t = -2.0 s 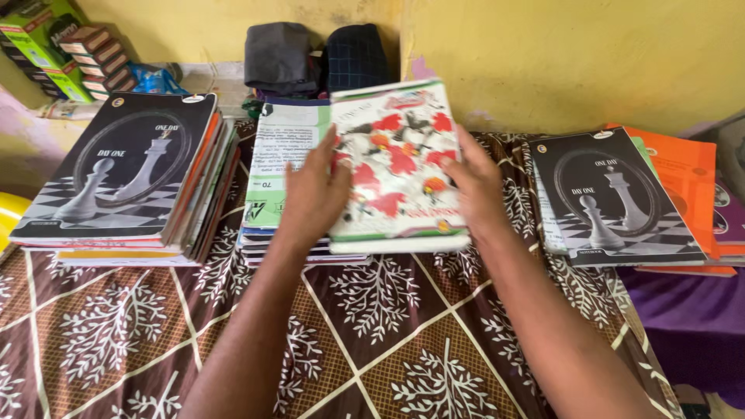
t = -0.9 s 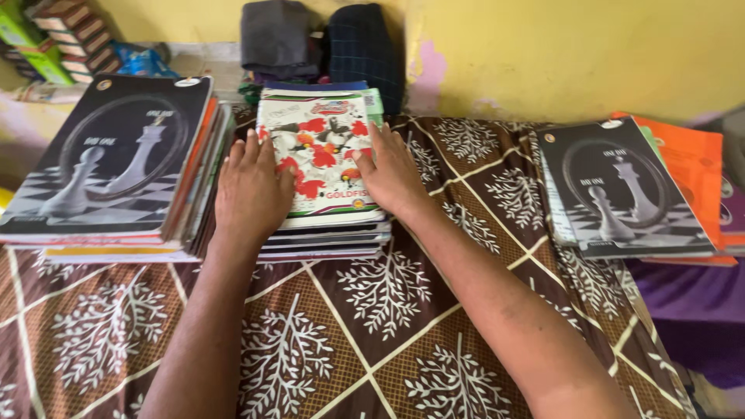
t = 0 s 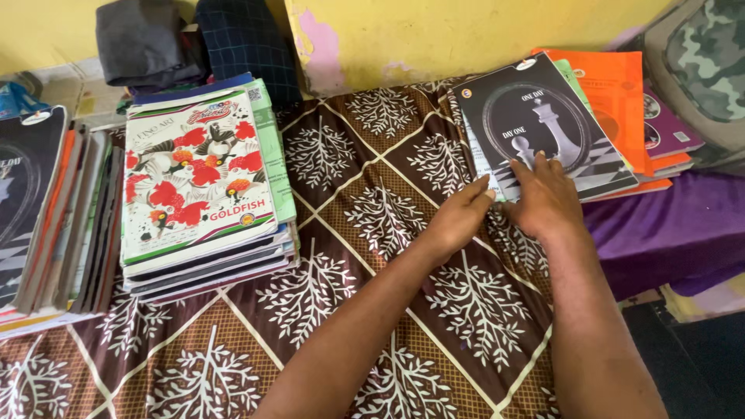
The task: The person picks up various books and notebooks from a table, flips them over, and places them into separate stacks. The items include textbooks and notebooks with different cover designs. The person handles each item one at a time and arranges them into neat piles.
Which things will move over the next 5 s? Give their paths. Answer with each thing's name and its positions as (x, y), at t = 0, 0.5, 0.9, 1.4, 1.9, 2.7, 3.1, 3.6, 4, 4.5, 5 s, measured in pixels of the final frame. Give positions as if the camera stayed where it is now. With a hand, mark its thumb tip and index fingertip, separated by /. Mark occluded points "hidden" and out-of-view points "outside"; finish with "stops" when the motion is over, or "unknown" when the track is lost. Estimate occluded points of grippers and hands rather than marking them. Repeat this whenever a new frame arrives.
black chess-cover notebook: (540, 128) (495, 115) (486, 162) (408, 103) (389, 125) (436, 160) (421, 136) (338, 166) (414, 128) (451, 136) (428, 125)
left hand: (491, 192)/(485, 177) (465, 185)/(471, 126) (441, 168)/(443, 151) (336, 120)/(340, 115) (306, 134)/(328, 121) (359, 179)/(359, 112) (346, 164)/(340, 108) (347, 153)/(379, 127) (348, 149)/(341, 109) (497, 255)/(505, 160) (393, 196)/(383, 120)
right hand: (500, 208)/(515, 157) (514, 166)/(512, 147) (564, 156)/(598, 122) (522, 153)/(496, 125) (459, 178)/(458, 157) (528, 151)/(531, 110) (485, 174)/(499, 114) (349, 277)/(320, 245) (478, 187)/(498, 137) (496, 206)/(473, 141) (470, 156)/(470, 133)

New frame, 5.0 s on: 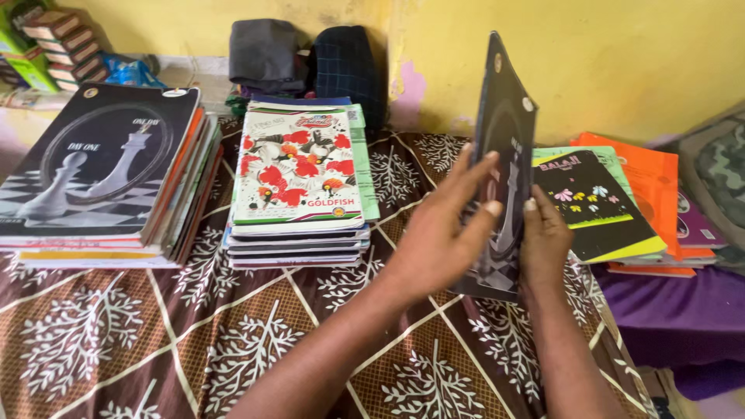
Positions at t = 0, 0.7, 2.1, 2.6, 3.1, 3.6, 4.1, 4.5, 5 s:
black chess-cover notebook: (503, 169) (308, 154) (299, 170) stops
black and yellow Balaji notebook: (588, 204) (588, 204) (588, 204) (588, 204) (593, 201) (599, 201) (510, 197) (511, 197) (492, 183)
left hand: (492, 210)/(488, 154) (261, 171)/(244, 130) (242, 173)/(230, 147) (443, 214)/(451, 180) (553, 245)/(552, 233) (545, 239)/(545, 235) (519, 201)/(516, 212) (498, 205)/(507, 210) (468, 218)/(469, 210)
right hand: (526, 203)/(527, 185) (366, 147)/(373, 123) (351, 170)/(359, 144) (501, 223)/(514, 194) (566, 252)/(583, 220) (578, 232)/(583, 219) (554, 229)/(544, 218) (567, 211)/(575, 190) (538, 220)/(534, 205)

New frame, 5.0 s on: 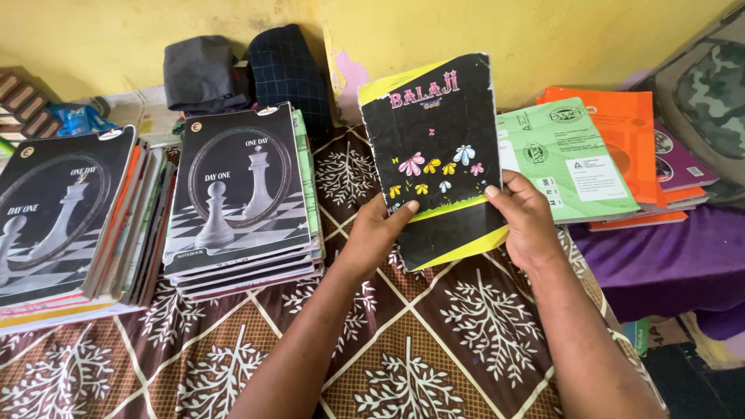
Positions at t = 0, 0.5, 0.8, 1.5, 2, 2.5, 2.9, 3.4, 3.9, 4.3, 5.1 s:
black and yellow Balaji notebook: (439, 161) (372, 181) (351, 174) (250, 155) (241, 178) stops
book covered in green paper wrapper: (559, 161) (559, 161) (559, 161) (559, 161) (559, 161) (559, 161) (559, 161) (550, 163) (554, 165) (550, 158) (400, 165)
left hand: (415, 204)/(418, 194) (337, 184)/(399, 172) (354, 189)/(388, 182) (203, 183)/(187, 149) (197, 196)/(188, 167) (202, 196)/(194, 167) (425, 217)/(431, 190) (500, 225)/(495, 209) (498, 224)/(496, 212) (480, 204)/(476, 200) (349, 208)/(352, 194)
right hand: (490, 192)/(486, 176) (430, 231)/(424, 219) (403, 242)/(397, 230) (301, 168)/(307, 129) (279, 200)/(293, 163) (273, 199)/(290, 160) (487, 179)/(509, 152) (601, 191)/(628, 180) (628, 182)/(651, 177) (581, 166)/(591, 151) (495, 197)/(476, 182)

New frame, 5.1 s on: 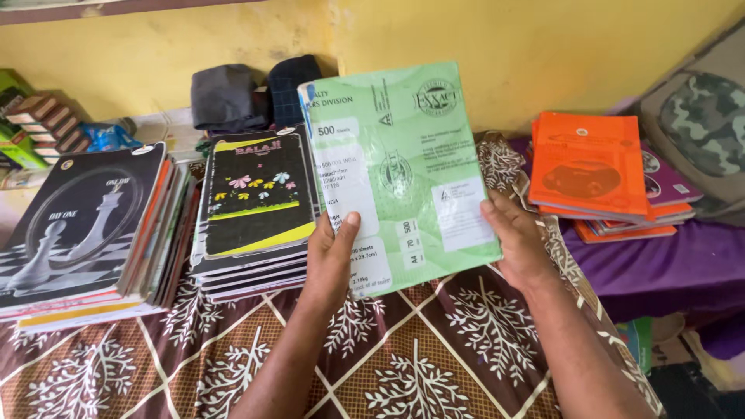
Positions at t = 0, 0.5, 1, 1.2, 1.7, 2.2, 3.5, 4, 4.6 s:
book covered in green paper wrapper: (399, 178) (392, 181) (436, 203) (435, 199) (445, 196) (416, 185) (348, 188) (134, 182) (78, 214)
left hand: (354, 215)/(356, 203) (359, 224)/(360, 215) (529, 295)/(484, 226) (540, 301)/(511, 233) (529, 283)/(476, 218) (377, 227)/(359, 201) (294, 227)/(285, 195) (82, 266)/(39, 231) outside
right hand: (486, 206)/(469, 194) (440, 186)/(460, 148) (435, 204)/(433, 189) (437, 209)/(436, 193) (435, 210)/(441, 189) (466, 184)/(491, 151) (422, 211)/(423, 156) (216, 190)/(208, 137) (143, 212)/(132, 183)

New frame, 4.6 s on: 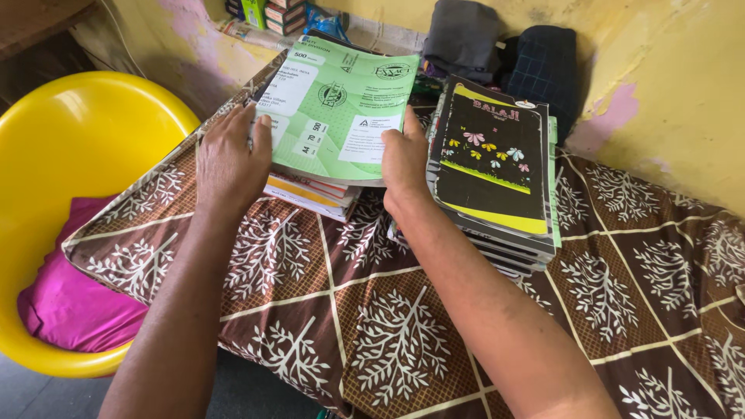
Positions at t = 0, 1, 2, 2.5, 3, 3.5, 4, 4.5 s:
book covered in green paper wrapper: (334, 111) (309, 110) (297, 110) stops
left hand: (262, 121)/(250, 107) (203, 110)/(220, 107) (402, 179)/(413, 160) (423, 178)/(417, 150) (419, 179)/(417, 150) (429, 185)/(427, 147) (673, 309)/(706, 284) outside/(744, 297)
right hand: (384, 136)/(383, 102) (357, 141)/(373, 118) (628, 183)/(619, 152) (549, 216)/(518, 208) (549, 210)/(518, 197) (561, 217)/(544, 191) (671, 279)/(706, 253) (744, 324)/outside

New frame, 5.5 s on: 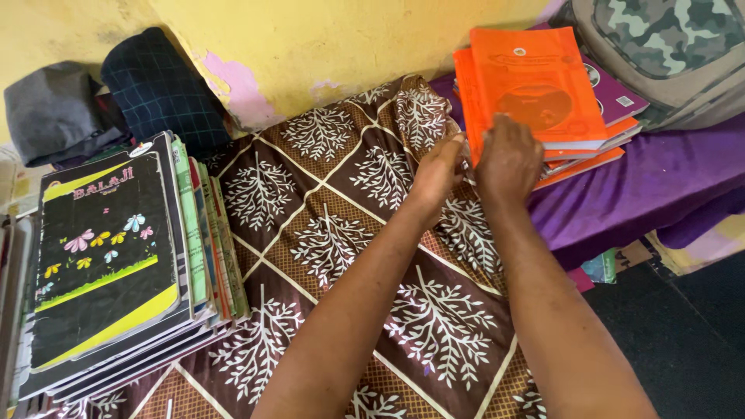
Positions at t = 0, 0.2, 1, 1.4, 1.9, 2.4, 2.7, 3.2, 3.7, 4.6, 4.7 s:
orange English study material book: (536, 87) (541, 85) (380, 141) (334, 145) (323, 168) (351, 178) (400, 149) (453, 157) (366, 176) (282, 248) (280, 249)
left hand: (456, 138)/(461, 137) (448, 132)/(458, 139) (338, 193)/(347, 163) (269, 241)/(270, 205) (235, 237)/(243, 217) (260, 249)/(238, 215) (407, 319)/(361, 235) (483, 348)/(487, 268) (305, 270)/(252, 219) (246, 270)/(275, 230) (244, 273)/(273, 233)
right hand: (487, 134)/(499, 115) (514, 119)/(526, 102) (406, 157)/(427, 127) (385, 174)/(370, 163) (361, 189)/(353, 180) (374, 175)/(388, 135) (384, 168)/(389, 140) (402, 158)/(393, 146) (426, 132)/(406, 141) (187, 363)/(153, 328) (185, 369)/(149, 332)

